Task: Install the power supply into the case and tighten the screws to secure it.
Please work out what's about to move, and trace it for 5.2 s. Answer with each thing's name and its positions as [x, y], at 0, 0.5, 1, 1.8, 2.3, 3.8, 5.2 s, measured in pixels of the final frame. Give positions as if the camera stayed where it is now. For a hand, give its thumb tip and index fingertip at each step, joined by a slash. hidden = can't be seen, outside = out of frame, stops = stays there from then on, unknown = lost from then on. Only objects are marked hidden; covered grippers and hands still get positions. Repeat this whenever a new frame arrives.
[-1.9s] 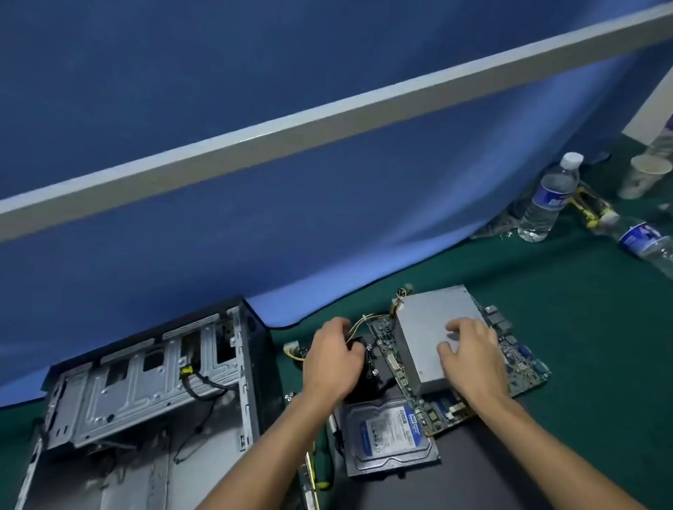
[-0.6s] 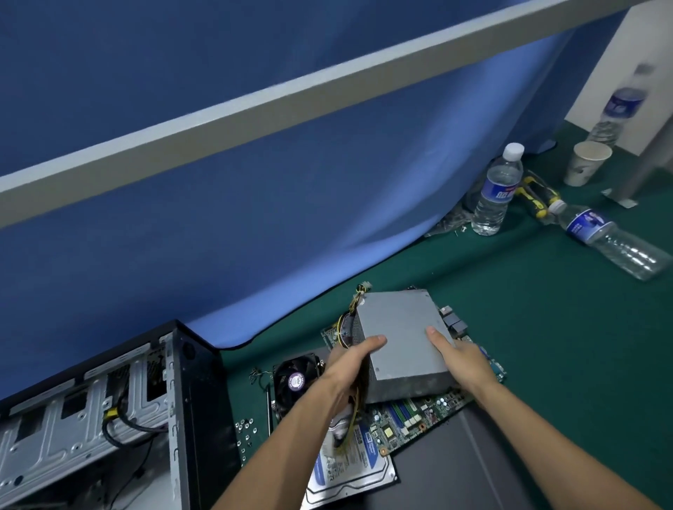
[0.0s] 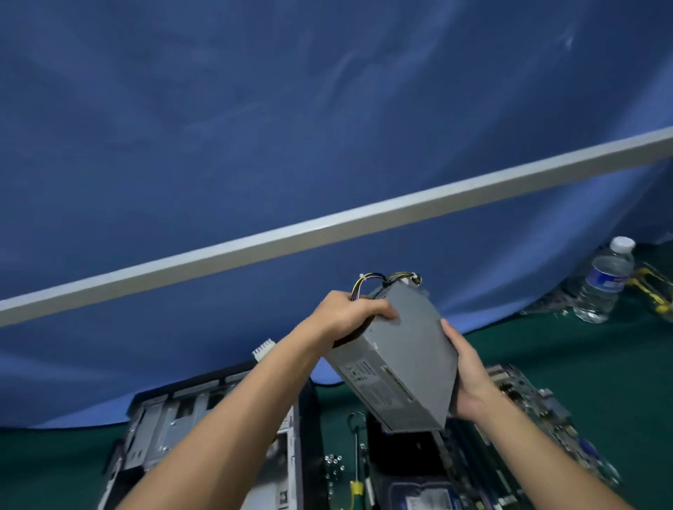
gray metal power supply: [397, 360] [279, 356] [139, 453] [94, 496] outside outside outside
left hand: [399, 314]/[380, 324] [223, 321]/[205, 312] [84, 414]/[118, 425] [21, 473]/[48, 484] outside/[76, 465] outside [115, 503]/outside
right hand: [436, 320]/[409, 335] [330, 349]/[302, 374] [161, 435]/[199, 474] [135, 464]/[125, 488] [164, 490]/[165, 507] [144, 509]/[154, 502] [139, 490]/[161, 495]

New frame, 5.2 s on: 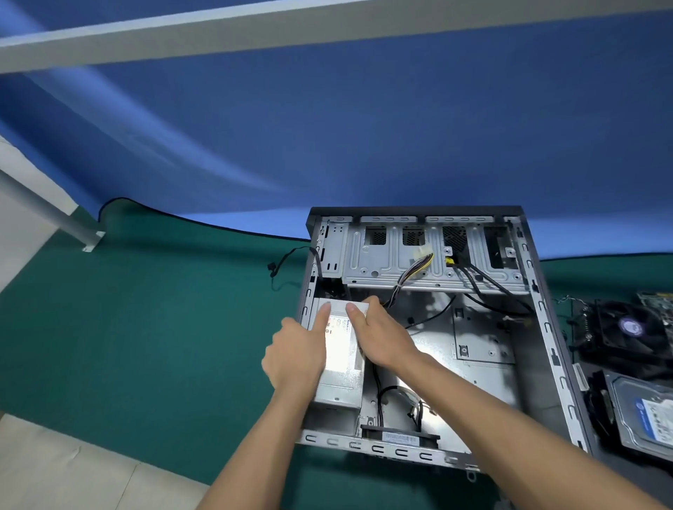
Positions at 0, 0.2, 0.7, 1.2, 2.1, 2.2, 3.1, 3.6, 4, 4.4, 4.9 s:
gray metal power supply: [341, 352] [340, 351] [336, 356] [336, 385] [342, 379] [342, 376] [328, 375] stops
left hand: [325, 306]/[299, 337] [321, 300]/[303, 338] [320, 299]/[300, 330] [310, 320]/[302, 332] [309, 322]/[301, 349] [308, 320]/[301, 346] [539, 347]/[529, 367] [569, 322]/[585, 341] [566, 315]/[571, 335] [571, 314]/[573, 334] [618, 323]/[595, 341]
right hand: [348, 301]/[358, 312] [346, 299]/[352, 312] [336, 302]/[352, 305] [332, 325]/[348, 321] [333, 322]/[363, 318] [334, 331]/[361, 320] [618, 425]/[613, 428] [580, 364]/[570, 358] [554, 346]/[545, 336] [552, 336]/[545, 338] [622, 332]/[621, 334]

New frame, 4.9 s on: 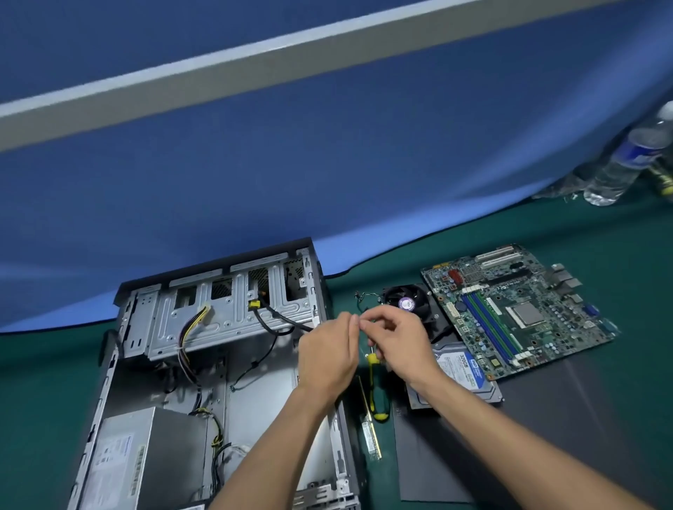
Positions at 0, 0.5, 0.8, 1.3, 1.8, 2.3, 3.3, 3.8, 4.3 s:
green and yellow screwdriver: [374, 363] [373, 361] [371, 360] [376, 337] [209, 507] outside outside outside outside
small silver screw: [359, 319] hidden hidden hidden [147, 415] outside outside outside outside
left hand: [353, 316]/[349, 335] [347, 314]/[343, 326] [340, 313]/[340, 321] [326, 312]/[334, 323] [147, 404]/[155, 410] outside outside outside outside
right hand: [361, 321]/[357, 325] [373, 353]/[385, 354] [377, 366]/[380, 363] [373, 348]/[377, 349] [200, 507]/[234, 487] outside outside outside outside

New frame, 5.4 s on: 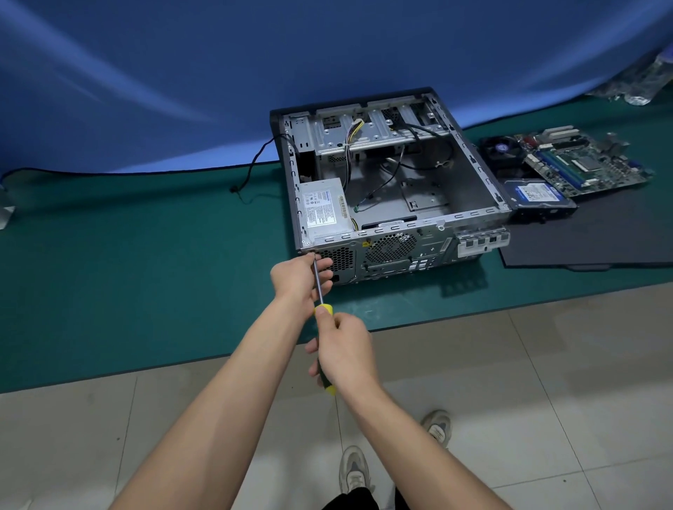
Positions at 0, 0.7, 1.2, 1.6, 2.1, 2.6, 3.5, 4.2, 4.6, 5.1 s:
left hand: [312, 257]/[322, 259] [316, 258]/[324, 262] [313, 260]/[328, 262] [316, 253]/[327, 256] [324, 257]/[327, 264] [327, 260]/[325, 269] [335, 269]/[323, 282] [322, 273]/[327, 282] [325, 270]/[328, 282] [327, 268]/[328, 278]
right hand: [319, 304]/[313, 334] [308, 304]/[308, 332] [322, 301]/[307, 329] [327, 299]/[315, 326] [302, 312]/[306, 332] [307, 317]/[315, 333] [312, 321]/[322, 335] [323, 315]/[305, 330] [312, 312]/[299, 326] [319, 304]/[303, 331]

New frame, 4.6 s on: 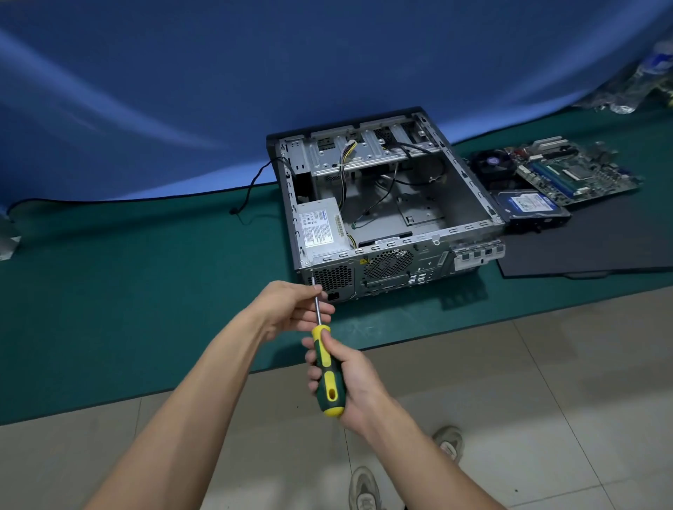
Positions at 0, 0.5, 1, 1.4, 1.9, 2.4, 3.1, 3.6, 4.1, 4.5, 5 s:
green and yellow screwdriver: [321, 334] [325, 333] [325, 334] [322, 335] [344, 323] [444, 198] [497, 177] [453, 181] [444, 189] stops
left hand: [324, 288]/[327, 301] [325, 287]/[327, 297] [322, 285]/[324, 296] [319, 284]/[321, 295] [322, 278]/[332, 289] [391, 203]/[407, 212] [457, 146]/[464, 148] [448, 156]/[457, 153] [453, 150]/[458, 150] [448, 156]/[459, 149] [447, 158]/[461, 147]
right hand: [312, 332]/[299, 346] [319, 323]/[303, 351] [313, 328]/[301, 358] [313, 331]/[300, 360] [335, 318]/[336, 353] [440, 210]/[453, 219] [480, 182]/[492, 188] [451, 183]/[448, 187] [445, 191]/[446, 197] [444, 193]/[441, 196] [440, 194]/[440, 196]

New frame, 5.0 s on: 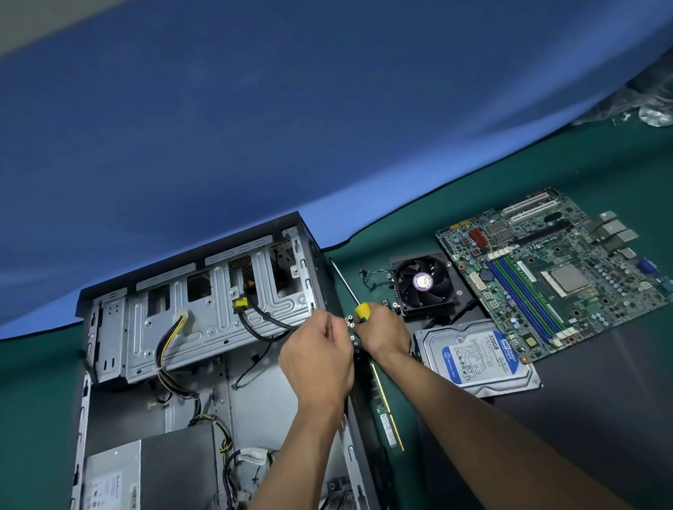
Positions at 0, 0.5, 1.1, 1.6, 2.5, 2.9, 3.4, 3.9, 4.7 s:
green and yellow screwdriver: [363, 311] [368, 309] [344, 362] outside outside outside outside outside outside
small silver screw: hidden hidden [293, 373] outside outside outside outside outside outside
left hand: [330, 322]/[328, 344] [329, 319]/[327, 345] [286, 375]/[330, 374] outside outside outside outside outside outside
right hand: [356, 320]/[358, 318] [352, 314]/[360, 330] [297, 368]/[295, 380] outside unknown

